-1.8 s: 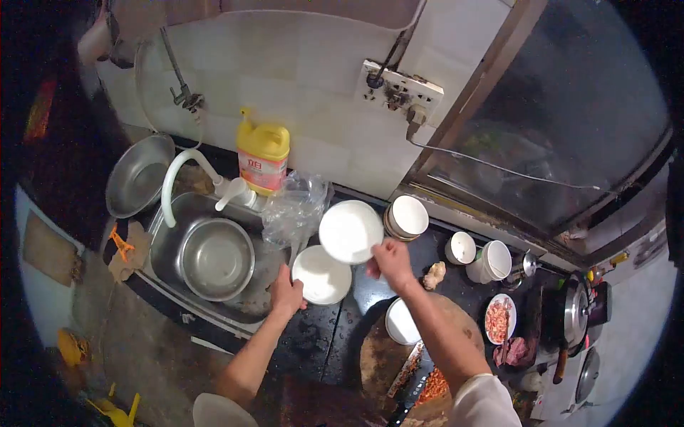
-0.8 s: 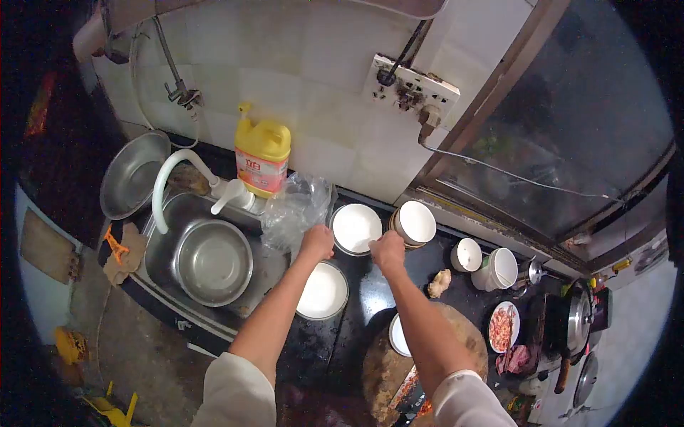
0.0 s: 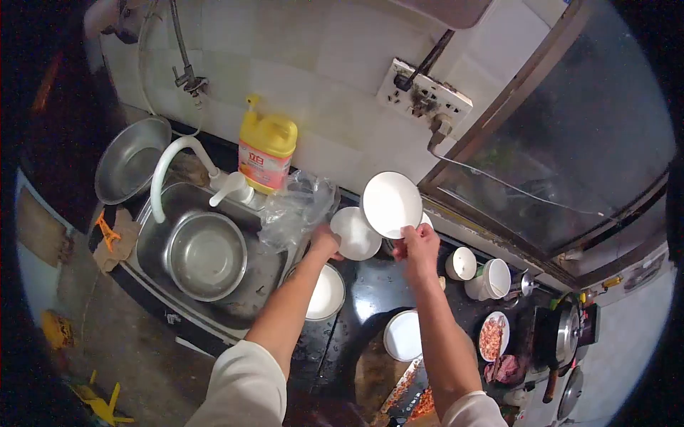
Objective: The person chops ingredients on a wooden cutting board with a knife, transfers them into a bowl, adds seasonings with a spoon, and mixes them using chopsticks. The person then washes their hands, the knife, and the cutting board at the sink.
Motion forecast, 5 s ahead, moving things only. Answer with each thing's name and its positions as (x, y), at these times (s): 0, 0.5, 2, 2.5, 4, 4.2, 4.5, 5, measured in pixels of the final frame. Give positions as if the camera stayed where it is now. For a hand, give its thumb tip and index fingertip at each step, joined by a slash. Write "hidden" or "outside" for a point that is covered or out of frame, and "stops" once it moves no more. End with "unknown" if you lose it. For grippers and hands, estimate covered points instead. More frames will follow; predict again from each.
white bowl with dark rim: (391, 205) (373, 212) (355, 238) stops
white bowl with red pattern: (354, 234) (269, 231) (358, 404) (387, 378) stops
black cleaver: (406, 393) (406, 393) (406, 393) (410, 395) (421, 422) (428, 422) outside outside
chopped red chili: (424, 404) (424, 404) (424, 404) (424, 404) (437, 388) (439, 390) (447, 405) (408, 418)
left hand: (338, 238)/(337, 228) (260, 253)/(279, 251) outside/(338, 405) outside/(386, 424) outside outside outside outside
right hand: (405, 228)/(414, 234) (388, 234)/(397, 241) outside/(451, 420) (457, 415)/(456, 409) (460, 393)/(462, 384) (457, 395)/(458, 386) (479, 399)/(479, 395) outside

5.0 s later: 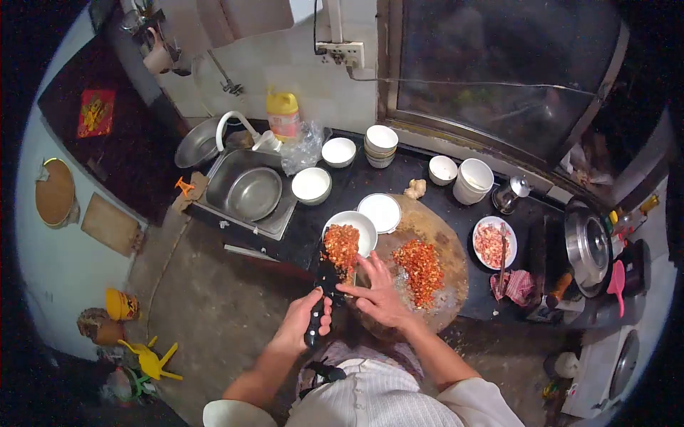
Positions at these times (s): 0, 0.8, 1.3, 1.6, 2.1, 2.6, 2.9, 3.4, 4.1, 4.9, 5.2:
black cleaver: (333, 276) (321, 258) (309, 265) (369, 280) (401, 286) (402, 296) (377, 291) (327, 261) (322, 252) (431, 292) (367, 296)
chopped red chili: (341, 246) (342, 229) (353, 236) stops
left hand: (319, 290)/(326, 302) (305, 272)/(311, 290) (292, 296)/(296, 311) (356, 314)/(346, 313) (379, 311)/(371, 309) (384, 322)/(383, 332) (359, 316)/(361, 326) (316, 273)/(321, 289) (302, 304)/(307, 311) (395, 314)/(389, 304) (348, 335)/(337, 326)
right hand: (354, 303)/(341, 288) (352, 245)/(340, 237) (367, 234)/(361, 224) (446, 254)/(439, 246) (446, 271)/(444, 264) (430, 276)/(435, 266) (398, 264)/(405, 250) (327, 233)/(330, 225) (377, 220)/(374, 215) (470, 270)/(470, 265) (436, 280)/(439, 269)

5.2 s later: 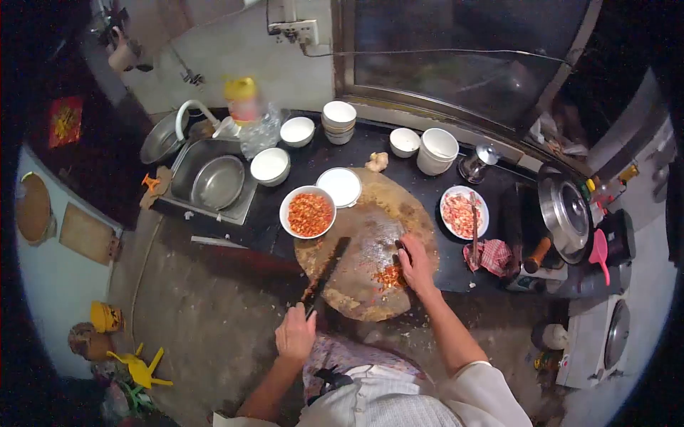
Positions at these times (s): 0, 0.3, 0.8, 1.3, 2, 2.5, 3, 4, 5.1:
black cleaver: (328, 271) (331, 268) (335, 292) (376, 291) (281, 232) (291, 230) (279, 243) (327, 260) (395, 295)
left hand: (314, 315)/(301, 306) (325, 314)/(313, 310) (331, 328)/(336, 334) (375, 325)/(376, 335) (264, 259)/(271, 271) (254, 266)/(242, 255) (244, 263)/(235, 256) (308, 298)/(296, 292) (388, 328)/(387, 338)
right hand: (403, 252)/(405, 240) (410, 238)/(410, 226) (418, 257)/(417, 249) (388, 264)/(388, 254) (295, 207)/(292, 198) (313, 178)/(313, 175) (260, 207)/(257, 185) (431, 230)/(424, 233) (414, 263)/(414, 252)

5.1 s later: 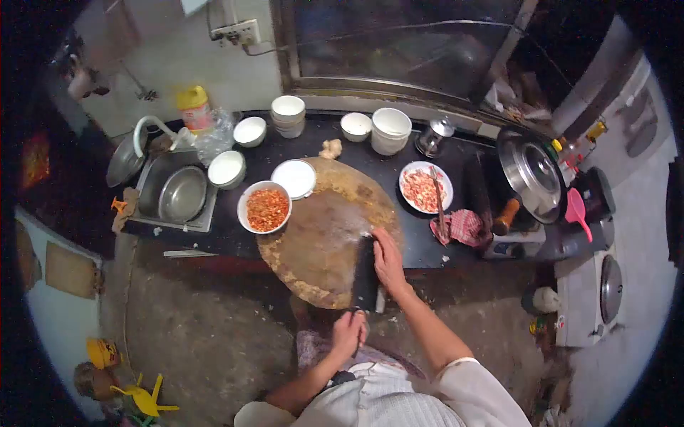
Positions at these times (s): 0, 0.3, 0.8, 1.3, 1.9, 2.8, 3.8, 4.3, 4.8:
white bowl with red pattern: (264, 207) (264, 207) (264, 207) (264, 207) (264, 206) (311, 206) (351, 159) (345, 167) (340, 165)
black cleaver: (368, 280) (331, 273) (222, 246) (328, 262) (338, 256) stops
small pale spoon: hidden hidden hidden hidden (388, 126) (385, 124) (368, 127) (378, 116) (391, 128)
chopped red chili: (266, 209) (266, 209) (266, 209) (266, 209) (265, 205) (314, 204) (350, 160) (342, 165) (338, 165)
left hand: (361, 313)/(363, 324) (322, 300)/(326, 310) (219, 293)/(226, 303) (295, 288)/(288, 276) (250, 224)/(254, 207) (299, 227)/(293, 208) (339, 173)/(332, 162) (334, 182)/(319, 167) (326, 182)/(318, 167)
right hand: (377, 243)/(376, 232) (310, 224)/(308, 210) (248, 188)/(248, 183) (306, 191)/(309, 193) (384, 154)/(384, 154) (387, 122)/(388, 125) (402, 132)/(398, 132) (408, 134)/(403, 133) (400, 126)/(398, 129)

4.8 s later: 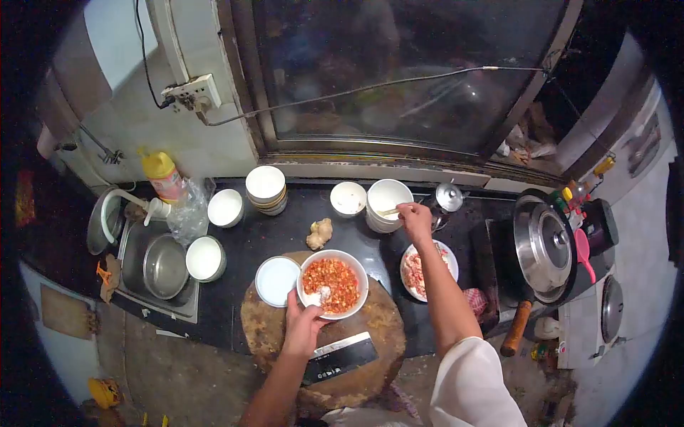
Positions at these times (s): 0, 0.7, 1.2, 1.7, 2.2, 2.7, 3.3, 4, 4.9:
white bowl with red pattern: (332, 284) (338, 273) (327, 305) (299, 329) (255, 340) (233, 324) stops
small pale spoon: (391, 211) (369, 252) (406, 207) (386, 215) hidden hidden hidden hidden hidden
chopped red chili: (330, 285) (336, 275) (324, 304) (303, 326) (267, 333) stops
left hand: (318, 310)/(306, 283) (327, 297)/(314, 274) (310, 326)/(301, 295) (290, 351)/(280, 321) (242, 355)/(243, 343) (122, 355)/(130, 365) (106, 260)/(120, 260) (148, 249)/(150, 237) (136, 256)/(136, 243)
right hand: (402, 206)/(398, 208) (406, 248)/(398, 246) (415, 204)/(416, 202) (369, 311)/(368, 307) (294, 346)/(289, 351) (133, 332)/(141, 342) (162, 217)/(153, 219) (143, 236)/(142, 234) (136, 238)/(140, 237)

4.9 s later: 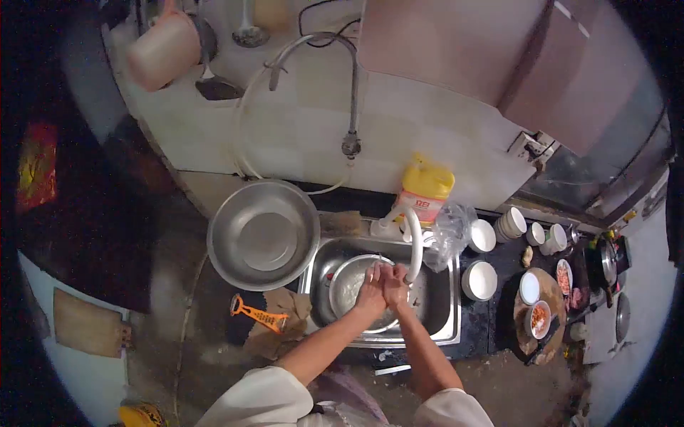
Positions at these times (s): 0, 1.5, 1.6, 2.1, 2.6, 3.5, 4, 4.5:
pair of dark chopsticks: hidden hidden hidden hidden hidden hidden outside (556, 403)
left hand: (387, 290)/(390, 275) (128, 229)/(135, 229) (127, 230)/(135, 230) (124, 231)/(133, 231) (122, 242)/(131, 243) outside (396, 405)/(398, 401) (497, 360)/(496, 355)

